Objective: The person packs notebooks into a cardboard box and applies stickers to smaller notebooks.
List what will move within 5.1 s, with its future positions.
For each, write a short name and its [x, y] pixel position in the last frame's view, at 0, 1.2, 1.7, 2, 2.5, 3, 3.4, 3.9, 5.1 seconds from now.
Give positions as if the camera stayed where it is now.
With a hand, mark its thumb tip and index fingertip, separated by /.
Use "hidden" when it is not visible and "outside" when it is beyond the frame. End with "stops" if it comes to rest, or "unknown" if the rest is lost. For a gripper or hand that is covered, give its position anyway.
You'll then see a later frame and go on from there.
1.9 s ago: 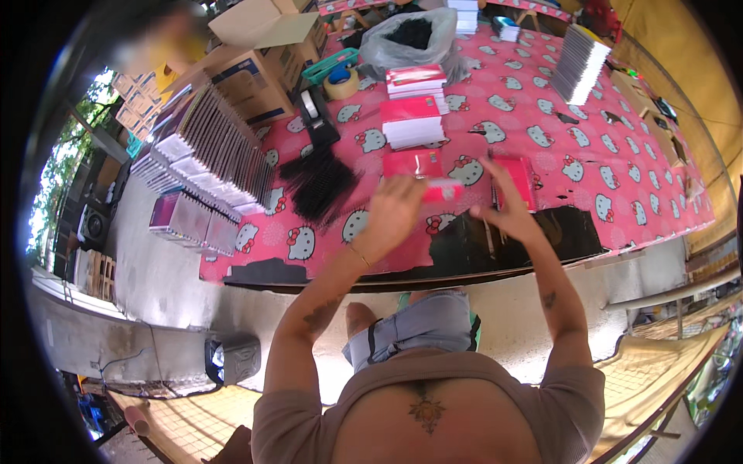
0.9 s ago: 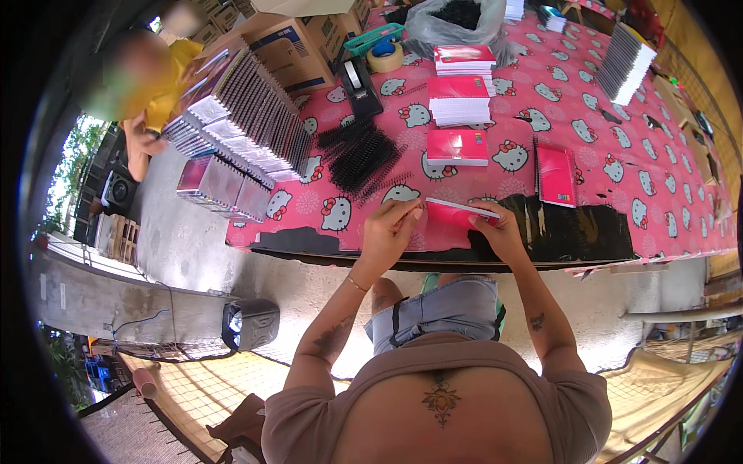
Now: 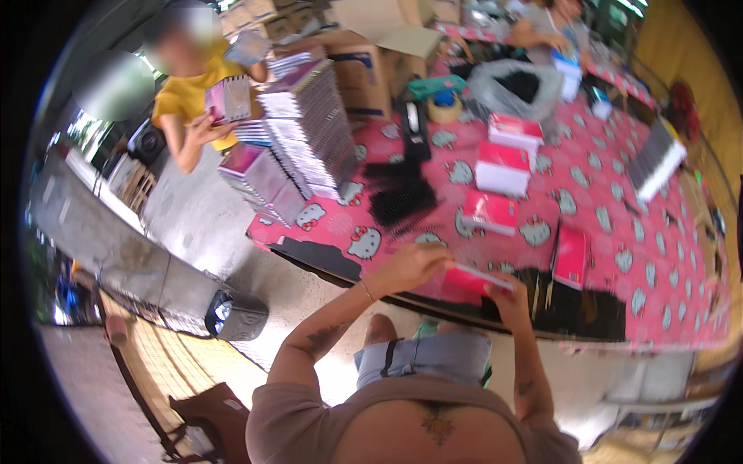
pink notebook: [476, 281] [479, 285] [485, 267] [486, 276] [478, 281] [482, 277] [476, 286] [478, 285] [451, 154]
black spiral coil: [435, 260] [469, 264] [481, 255] [484, 269] [475, 277] [480, 273] [482, 277] [481, 272] [429, 166]
left hand: [447, 269]/[450, 257] [478, 280]/[471, 230] [487, 298]/[484, 245] [485, 296]/[482, 247] [473, 284]/[475, 264] [481, 278]/[480, 268] [479, 281]/[481, 270] [477, 285]/[478, 272] [425, 145]/[419, 151]
right hand: [485, 286]/[486, 277] [479, 285]/[479, 271] [482, 277]/[483, 258] [475, 280]/[474, 264] [465, 283]/[467, 271] [467, 283]/[467, 271] [485, 285]/[483, 271] [488, 278]/[492, 269] [383, 345]/[383, 327]

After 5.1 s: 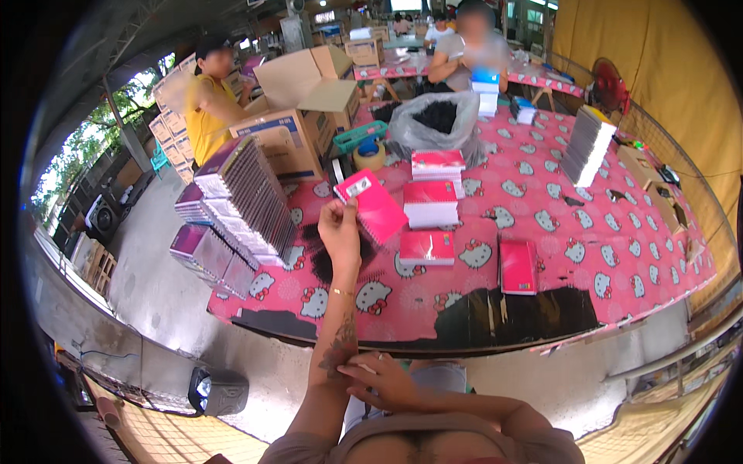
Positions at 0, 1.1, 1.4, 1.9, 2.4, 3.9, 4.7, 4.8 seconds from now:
pink notebook: [373, 206] [357, 203] [363, 211] [524, 256] [516, 253] [521, 259] stops
pink notebook: [426, 246] [426, 246] [426, 246] [426, 246] [426, 246] [426, 309] stops
black spiral coil: [358, 220] [343, 215] [349, 221] [543, 261] hidden hidden hidden hidden
black spiral coil: hidden hidden hidden hidden hidden [380, 272] [372, 305] [372, 304]
left hand: [350, 201]/[346, 208] [337, 194]/[333, 200] [348, 203]/[343, 209] [416, 266]/[421, 253] [417, 260]/[422, 253] [373, 272]/[366, 268] [383, 304]/[383, 294] [383, 304]/[383, 295]
right hand: [352, 393]/[347, 377] [346, 399]/[337, 376] [367, 377]/[362, 348] [536, 259]/[531, 248] [504, 267]/[515, 244] [433, 313]/[431, 302] stops

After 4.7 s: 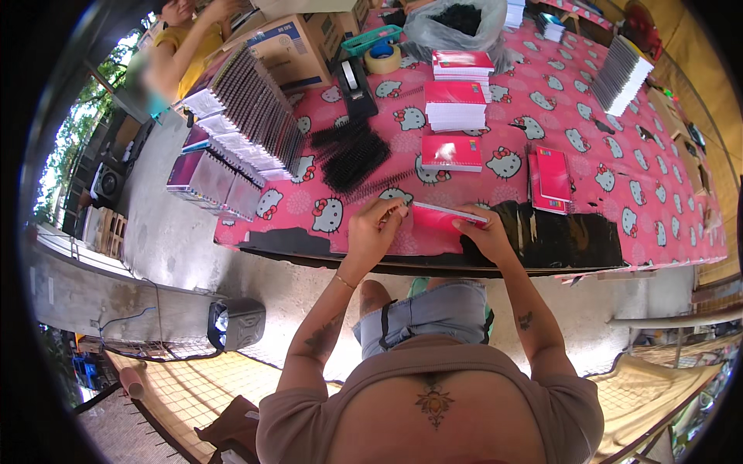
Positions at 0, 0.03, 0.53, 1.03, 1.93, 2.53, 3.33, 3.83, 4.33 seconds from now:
pink notebook: [447, 220] [448, 220] [450, 236] [452, 235] [451, 237] [459, 231] [449, 223] [440, 222] [439, 224]
black spiral coil: [391, 213] [392, 212] [404, 222] [409, 219] [414, 223] [440, 212] stops
left hand: [404, 212]/[404, 201] [404, 212]/[404, 202] [419, 229]/[418, 215] [420, 224]/[420, 212] [423, 235]/[421, 216] [448, 255]/[426, 212] [462, 250]/[446, 203] [233, 65]/[260, 47] [248, 64]/[271, 47]
right hand: [455, 224]/[453, 213] [455, 225]/[453, 213] [459, 240]/[455, 226] [459, 239]/[457, 226] [460, 241]/[458, 228] [453, 232]/[452, 218] stops

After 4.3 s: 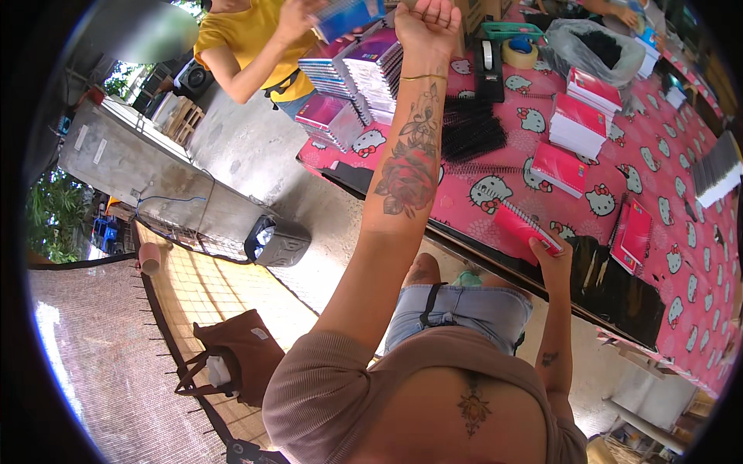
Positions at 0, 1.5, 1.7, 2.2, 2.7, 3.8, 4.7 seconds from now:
pink notebook: [527, 230] [535, 241] [534, 246] [536, 244] [644, 240] [637, 228] [637, 228]
pink notebook: [560, 168] [560, 168] [560, 168] [560, 168] [558, 164] [546, 231] [542, 227]
black spiral coil: [531, 222] [538, 235] [543, 236] [545, 232] hidden hidden hidden
left hand: [397, 5]/outside [539, 240]/[546, 220] [541, 238]/[547, 229] [536, 234]/[541, 222] [547, 183]/[555, 175] [531, 225]/[531, 199] [508, 202]/[511, 193]
right hand: [532, 240]/[533, 228] [525, 245]/[527, 226] [553, 245]/[554, 230] [548, 237]/[560, 228] [663, 234]/[659, 212] [554, 240]/[564, 230] [548, 237]/[550, 225]

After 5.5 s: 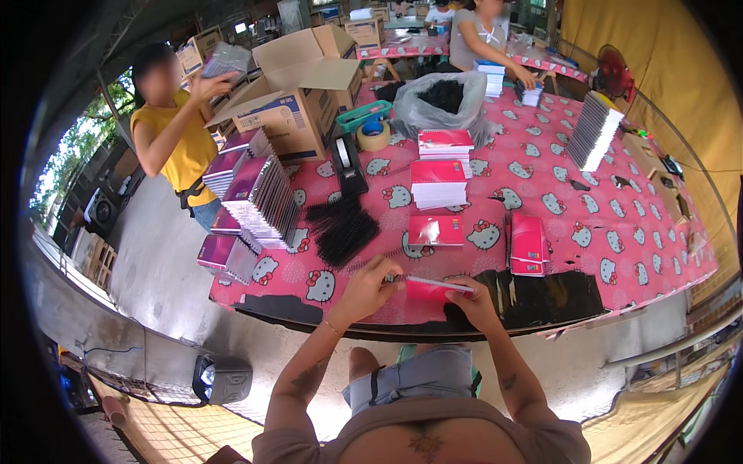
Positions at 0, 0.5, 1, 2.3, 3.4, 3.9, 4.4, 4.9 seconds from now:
pink notebook: [438, 290] [433, 303] [438, 296] [436, 306] [440, 304] [438, 305] [437, 307] [500, 255]
black spiral coil: [392, 278] [410, 288] [429, 278] [434, 297] [446, 295] [444, 294] [442, 296] [521, 260]
left hand: [402, 281]/[398, 274] [418, 308]/[409, 287] [429, 320]/[412, 283] [431, 317]/[431, 282] [437, 300]/[438, 288] [440, 295]/[442, 283] [440, 303]/[435, 292] [467, 250]/[469, 229]
right hand: [447, 295]/[446, 285] [440, 303]/[440, 293] [443, 297]/[443, 287] [437, 309]/[432, 298] [447, 303]/[446, 287] [449, 301]/[446, 292] [455, 301]/[453, 296] [505, 269]/[512, 246]

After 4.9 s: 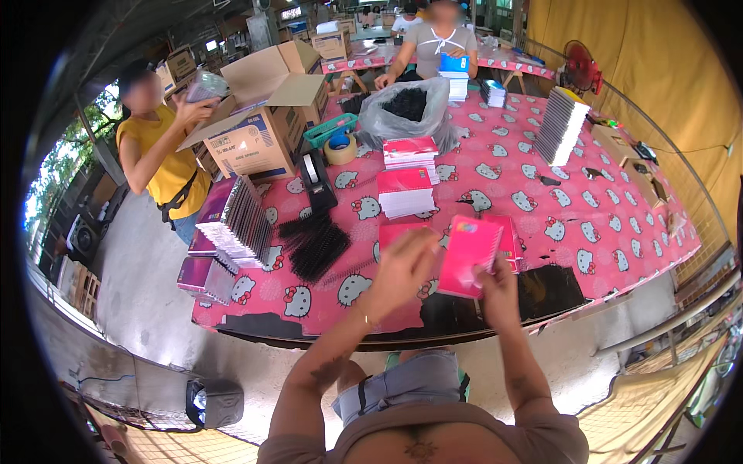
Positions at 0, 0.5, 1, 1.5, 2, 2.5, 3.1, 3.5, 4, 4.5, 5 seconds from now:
pink notebook: [470, 256] [496, 240] stops
pink notebook: [398, 235] [409, 238] [423, 299] [412, 298] [412, 299] [412, 302] [412, 300] [419, 298] [419, 292] [421, 295] [421, 299]
black spiral coil: [346, 273] [346, 273] [346, 273] [359, 291] [359, 295] [372, 293] [390, 286] [401, 285] [408, 285] [410, 290] [418, 293]
left hand: [435, 255]/[434, 234] [402, 257]/[407, 240] [388, 281]/[371, 258] [367, 292]/[368, 284] [375, 296]/[373, 285] [386, 299]/[379, 281] [403, 292]/[376, 251] [409, 327]/[394, 289] [429, 324]/[413, 279] [431, 317]/[415, 276] [419, 300]/[412, 292]
right hand: [476, 270]/[481, 247] [467, 263]/[482, 227] [430, 300]/[432, 291] [420, 301]/[421, 290] [419, 301]/[420, 291] [421, 304]/[420, 294] [415, 301]/[416, 291] [417, 299]/[418, 287] [419, 300]/[423, 284] [420, 301]/[415, 294] [419, 304]/[414, 297]

